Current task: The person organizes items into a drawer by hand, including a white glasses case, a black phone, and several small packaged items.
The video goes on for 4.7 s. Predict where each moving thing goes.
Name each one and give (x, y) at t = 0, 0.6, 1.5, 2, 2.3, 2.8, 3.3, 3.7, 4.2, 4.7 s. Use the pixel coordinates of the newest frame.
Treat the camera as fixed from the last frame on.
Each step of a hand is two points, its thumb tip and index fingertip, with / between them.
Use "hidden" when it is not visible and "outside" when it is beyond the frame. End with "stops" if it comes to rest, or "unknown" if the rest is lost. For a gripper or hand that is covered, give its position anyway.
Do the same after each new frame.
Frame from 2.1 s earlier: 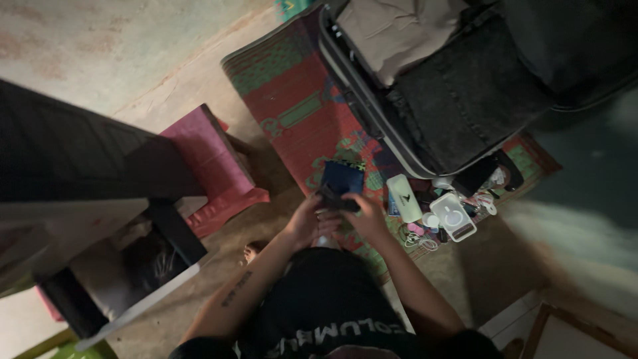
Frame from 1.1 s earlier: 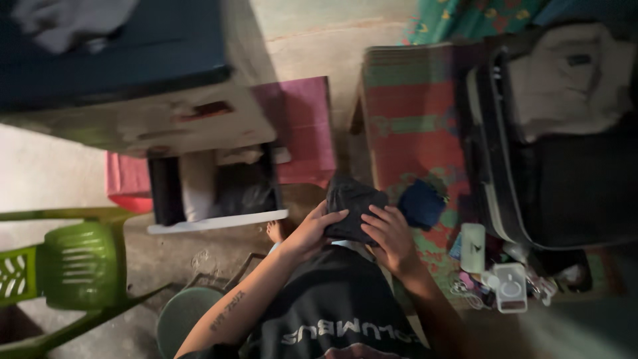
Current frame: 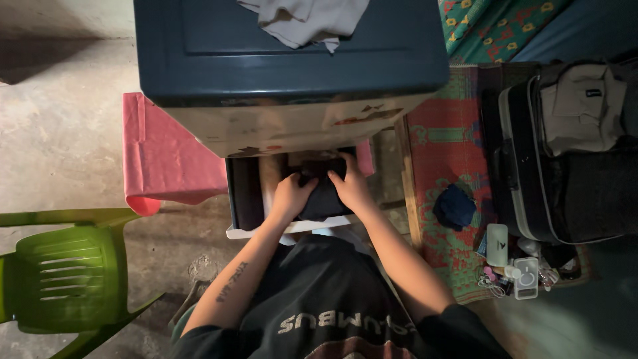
dark gray folded garment: (322, 195) (311, 185) (311, 182) (298, 182) stops
left hand: (315, 180)/(303, 178) (312, 236)/(314, 200) (302, 221)/(307, 209) (302, 220)/(307, 207) (310, 230)/(312, 206) (335, 211)/(327, 196) (409, 229)/(412, 219) (444, 240)/(444, 231) (442, 240)/(443, 226) (441, 234)/(442, 221)
right hand: (330, 172)/(342, 153) (315, 202)/(309, 172) (313, 203)/(306, 173) (329, 187)/(314, 164) (323, 190)/(314, 169) (333, 198)/(330, 183) (444, 205)/(441, 201) (461, 197)/(470, 195) (451, 204)/(469, 196) (456, 208)/(462, 199)

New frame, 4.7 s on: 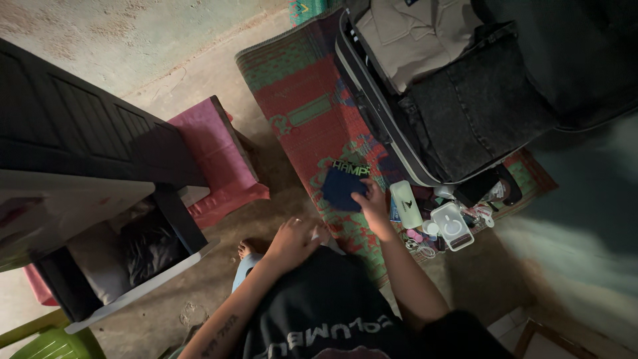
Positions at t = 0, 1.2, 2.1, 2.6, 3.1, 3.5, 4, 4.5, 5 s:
navy blue folded garment: (344, 189) (239, 243) (129, 240) (137, 235) (161, 220) (144, 226) (134, 225) (123, 231) (134, 225)
left hand: (317, 243)/(319, 226) (232, 242)/(235, 224) (112, 246)/(122, 238) (119, 233)/(118, 223) (143, 206)/(145, 200) (135, 208)/(132, 201) (131, 235)/(122, 214) (121, 251)/(109, 224) (140, 275)/(131, 249)
right hand: (353, 196)/(359, 181) (261, 271)/(250, 225) (137, 230)/(150, 216) (140, 223)/(157, 207) (149, 225)/(156, 201) (125, 249)/(118, 216) (135, 242)/(123, 216) (122, 268)/(110, 233) (150, 272)/(138, 250)

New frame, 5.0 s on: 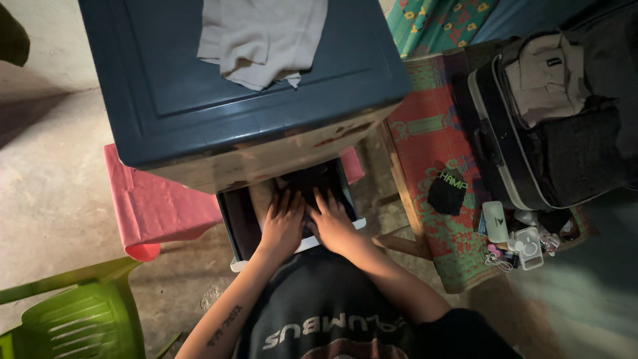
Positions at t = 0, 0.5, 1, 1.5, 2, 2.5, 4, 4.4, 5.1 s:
black garment with green lettering: (447, 192) (447, 192) (447, 192) (447, 192) (450, 189) (442, 190) (381, 224) (318, 205) (294, 191)
left hand: (302, 223)/(302, 198) (307, 233)/(304, 198) (315, 227)/(316, 198) (410, 231)/(422, 217) (439, 234)/(439, 224) (437, 233)/(436, 219) (368, 222)/(348, 209) (296, 196)/(300, 193) (289, 189)/(277, 180)
right hand: (311, 223)/(305, 200) (325, 211)/(318, 199) (330, 218)/(331, 207) (419, 210)/(417, 205) (459, 183)/(467, 173) (453, 183)/(451, 183) (387, 222)/(388, 186) (332, 198)/(334, 177) (312, 176)/(320, 161)

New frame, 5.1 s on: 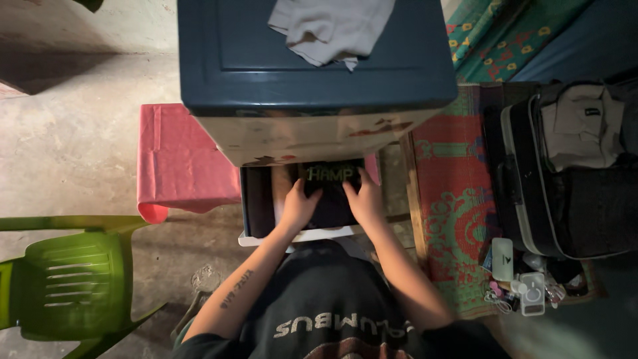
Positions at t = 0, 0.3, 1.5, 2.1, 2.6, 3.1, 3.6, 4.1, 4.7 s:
black garment with green lettering: (330, 192) (324, 176) (304, 171) (304, 168) stops
lower plastic drawer with white front: (302, 204) (302, 204) (302, 204) (302, 204) (306, 189) (305, 179) (306, 173) (308, 171) (314, 172)
left hand: (320, 189)/(308, 178) (316, 206)/(312, 192) (305, 226)/(314, 199) (336, 179)/(339, 157) (363, 107)/(338, 13) (362, 111)/(341, 23) stops
right hand: (345, 181)/(356, 168) (319, 207)/(320, 175) (330, 230)/(320, 186) (333, 229)/(323, 192) (334, 228)/(321, 182) (339, 213)/(322, 168) (323, 198)/(322, 152) (304, 199)/(309, 158) (280, 195)/(281, 179)

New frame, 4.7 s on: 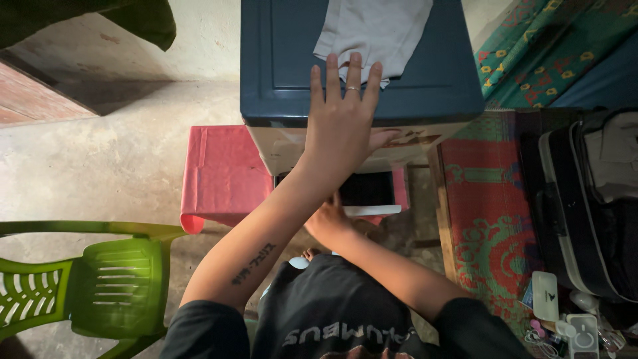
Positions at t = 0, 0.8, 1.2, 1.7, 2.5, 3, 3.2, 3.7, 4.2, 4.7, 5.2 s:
lower plastic drawer with white front: (341, 195) (340, 193) (341, 185) (339, 184) (335, 189) stops
left hand: (395, 136)/(376, 63) (394, 133)/(373, 60) (391, 133)/(371, 59) (389, 132)/(367, 59) (295, 196)/(252, 155) (283, 186)/(264, 166) (277, 184)/(271, 173) (284, 185)/(271, 172) (284, 187)/(274, 175) (293, 203)/(264, 150) (288, 194)/(271, 166)
right hand: (309, 218)/(310, 203) (327, 226)/(325, 220) (338, 212)/(332, 202) (339, 189)/(334, 180) (379, 191)/(392, 162) (369, 192)/(386, 166) (375, 181)/(388, 170) (375, 189)/(387, 179) (341, 199)/(350, 179) (379, 193)/(403, 179) (372, 196)/(396, 159)

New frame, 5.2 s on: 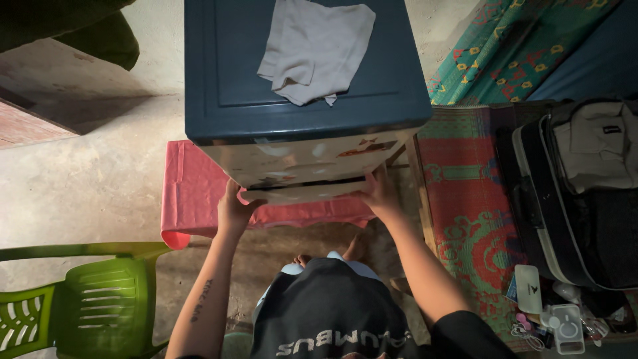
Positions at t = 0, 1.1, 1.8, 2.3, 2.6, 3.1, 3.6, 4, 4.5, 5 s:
lower plastic drawer with white front: (305, 190) (305, 195) (303, 198) (317, 200) (317, 200) (317, 200) (317, 200) (317, 200) hidden hidden
plastic drawer cabinet with blue top: (305, 100) (305, 100) (305, 100) (305, 100) (320, 90) (318, 85) (307, 99) (315, 85) stops
upper plastic drawer with white front: (309, 153) (309, 153) (309, 153) (309, 153) (309, 153) (309, 153) (309, 153) (309, 153) (321, 152) (342, 192)
left hand: (265, 201)/(244, 175) (257, 196)/(242, 183) (253, 201)/(241, 190) (228, 196)/(231, 185) (232, 163)/(225, 143) (227, 161)/(232, 146) (221, 178)/(230, 166) (212, 174)/(216, 156) (274, 164)/(263, 124) (248, 170)/(266, 131)
right hand: (345, 195)/(365, 156) (349, 185)/(358, 167) (352, 184)/(358, 170) (390, 160)/(378, 157) (376, 153)/(374, 140) (380, 142)/(375, 129) (376, 170)/(373, 154) (390, 185)/(380, 177) (326, 185)/(320, 164) (342, 282)/(328, 253)

